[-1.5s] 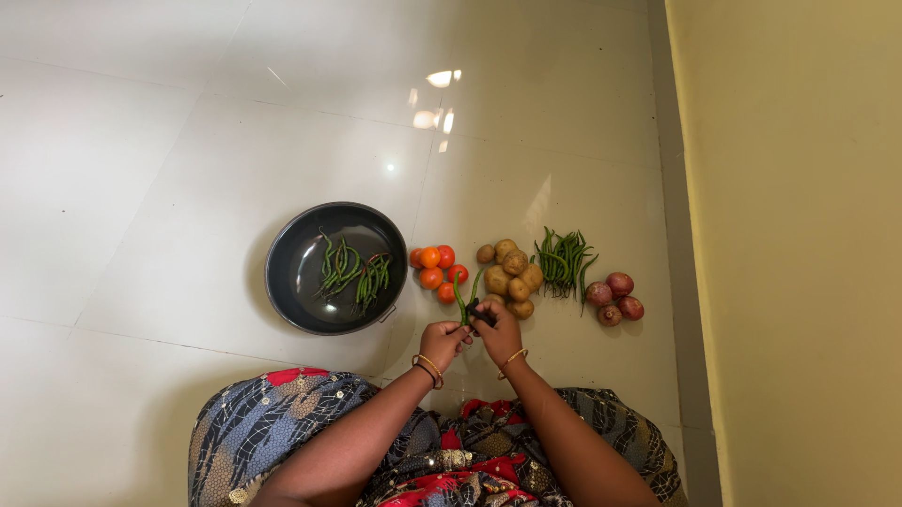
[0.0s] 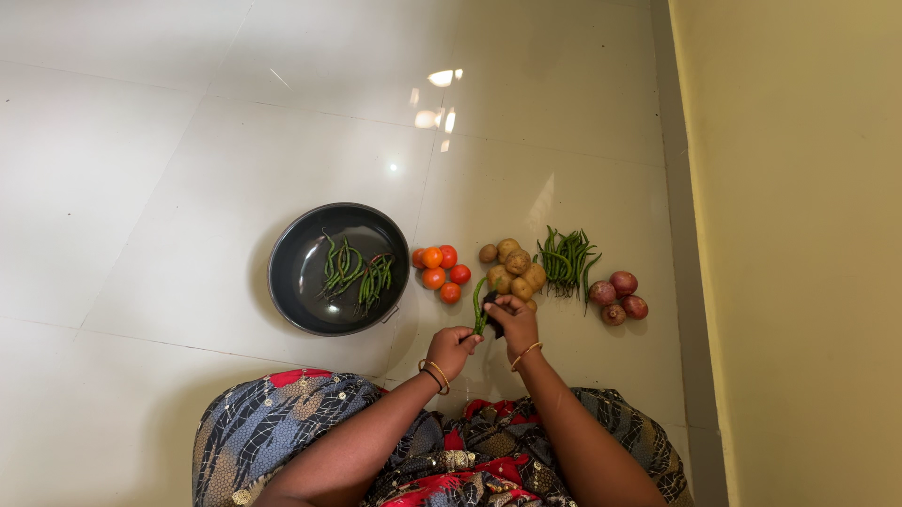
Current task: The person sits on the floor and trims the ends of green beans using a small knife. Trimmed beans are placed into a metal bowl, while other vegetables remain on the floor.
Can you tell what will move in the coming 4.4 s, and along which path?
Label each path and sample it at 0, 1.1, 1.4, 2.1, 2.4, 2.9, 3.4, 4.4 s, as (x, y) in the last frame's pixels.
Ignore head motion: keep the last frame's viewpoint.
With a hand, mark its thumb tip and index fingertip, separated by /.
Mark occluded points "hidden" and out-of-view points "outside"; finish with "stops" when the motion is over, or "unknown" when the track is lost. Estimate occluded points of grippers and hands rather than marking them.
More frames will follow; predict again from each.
pair of green chillies: (478, 308) (477, 296) (474, 290) (473, 292) (483, 302) (475, 293) stops
right hand: (488, 304)/(495, 304) (485, 308)/(492, 306) (473, 322)/(480, 319) (473, 314)/(481, 312) (490, 303)/(497, 301) (476, 313)/(484, 310) stops

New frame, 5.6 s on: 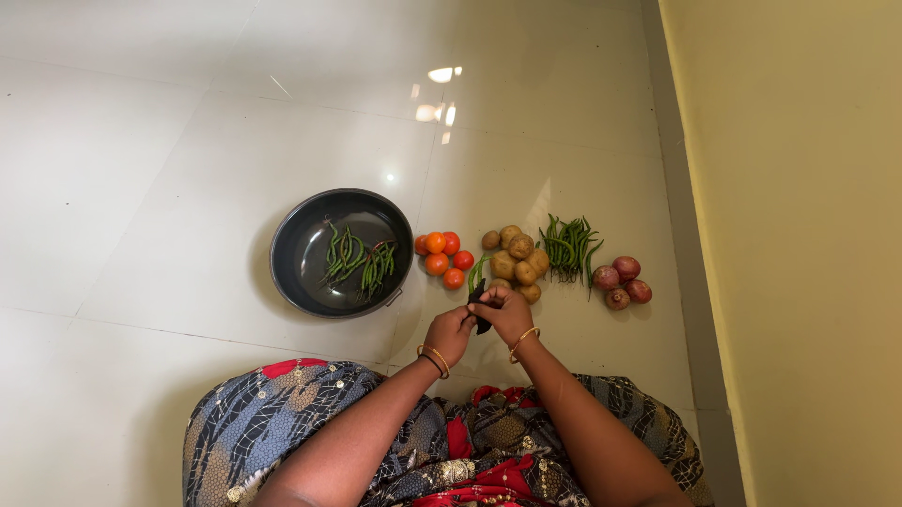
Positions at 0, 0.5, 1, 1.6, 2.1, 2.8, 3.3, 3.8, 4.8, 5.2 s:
pair of green chillies: (475, 280) (482, 295) (479, 289) (485, 281) (485, 281) (483, 276) (476, 285) (476, 273) (486, 296) (486, 274)
small black cloth: (479, 303) (493, 299) (489, 298) (483, 303) (483, 305) (476, 296) (502, 285) (474, 293) (494, 288) (482, 294)
right hand: (473, 306)/(482, 304) (489, 293)/(498, 292) (486, 295)/(496, 294) (477, 301)/(487, 300) (477, 306)/(488, 304) (472, 307)/(476, 303) (503, 283)/(508, 279) (469, 308)/(474, 304) (492, 287)/(498, 287) (475, 303)/(489, 297)

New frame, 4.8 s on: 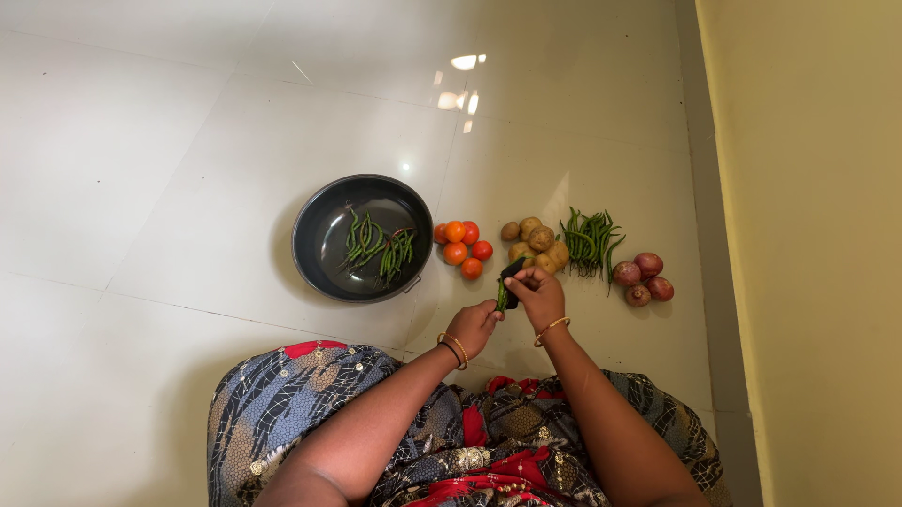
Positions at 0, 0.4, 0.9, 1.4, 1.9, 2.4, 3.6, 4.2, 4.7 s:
pair of green chillies: (503, 289) (503, 266) (502, 267) (513, 276) (510, 273) (506, 293) (506, 292) (506, 271) (519, 266)
left hand: (498, 313)/(496, 321) (493, 312)/(497, 314) (493, 307)/(491, 311) (493, 313)/(491, 313) (499, 312)/(496, 315) (500, 317)/(497, 322) (499, 315)/(494, 321) (498, 315)/(496, 316) (523, 335)/(530, 299)
right hand: (509, 280)/(516, 280) (492, 295)/(506, 290) (492, 293)/(504, 291) (501, 288)/(514, 289) (505, 287)/(517, 289) (513, 281)/(525, 283) (511, 284)/(524, 285) (498, 294)/(514, 293) (511, 281)/(521, 287)

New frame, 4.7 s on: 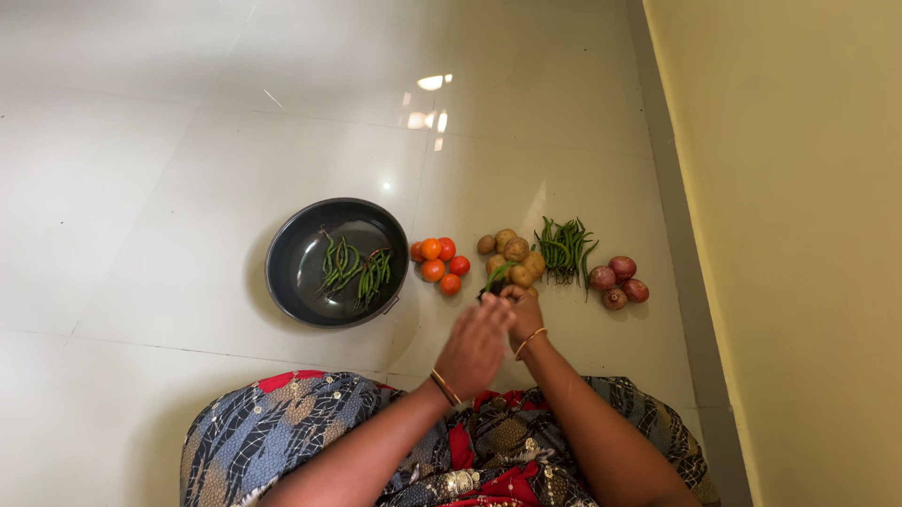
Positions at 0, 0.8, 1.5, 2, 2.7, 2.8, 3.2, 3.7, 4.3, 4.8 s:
pair of green chillies: (498, 277) (485, 292) (489, 292) (495, 285) (491, 280) (490, 280) (494, 298) (486, 282) stops
small black cloth: (492, 290) (482, 311) (485, 309) (491, 303) (489, 302) (488, 302) (499, 301) (483, 304) (485, 293) (486, 302)
left hand: (505, 347)/(508, 310) (545, 439)/(564, 383) (539, 415)/(553, 371) (497, 334)/(475, 295) (482, 324)/(487, 331) (482, 325)/(485, 329) (485, 329)/(484, 331) (477, 320)/(475, 323) (502, 344)/(508, 314) (487, 325)/(469, 289)

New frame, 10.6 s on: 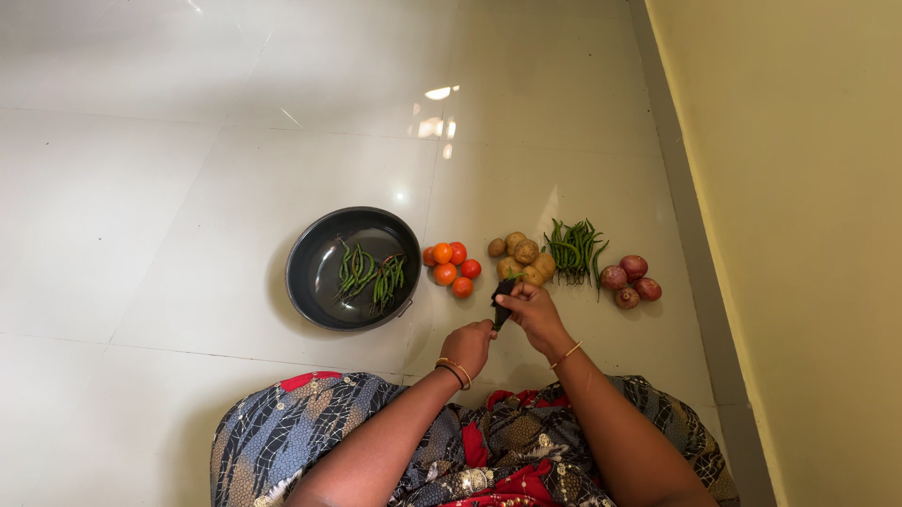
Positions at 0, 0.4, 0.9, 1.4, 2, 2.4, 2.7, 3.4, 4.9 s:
pair of green chillies: (505, 297) (491, 285) (509, 300) (534, 312) (523, 321) (523, 314) (508, 310) (498, 296) (483, 296)
small black cloth: (503, 301) (492, 306) (504, 314) (534, 312) (521, 322) (521, 315) (506, 313) (491, 308) (486, 310)
left hand: (488, 333)/(489, 335) (487, 332)/(488, 335) (490, 341)/(487, 340) (491, 387)/(493, 377) (490, 396)/(487, 388) (489, 356)/(480, 343) (472, 324)/(470, 313) (487, 338)/(484, 345) (475, 336)/(469, 338)
right hand: (501, 297)/(513, 297) (489, 317)/(503, 311) (501, 320)/(516, 317) (530, 307)/(542, 310) (516, 319)/(530, 321) (515, 311)/(529, 314) (501, 311)/(513, 311) (486, 307)/(500, 309) (483, 312)/(494, 310)

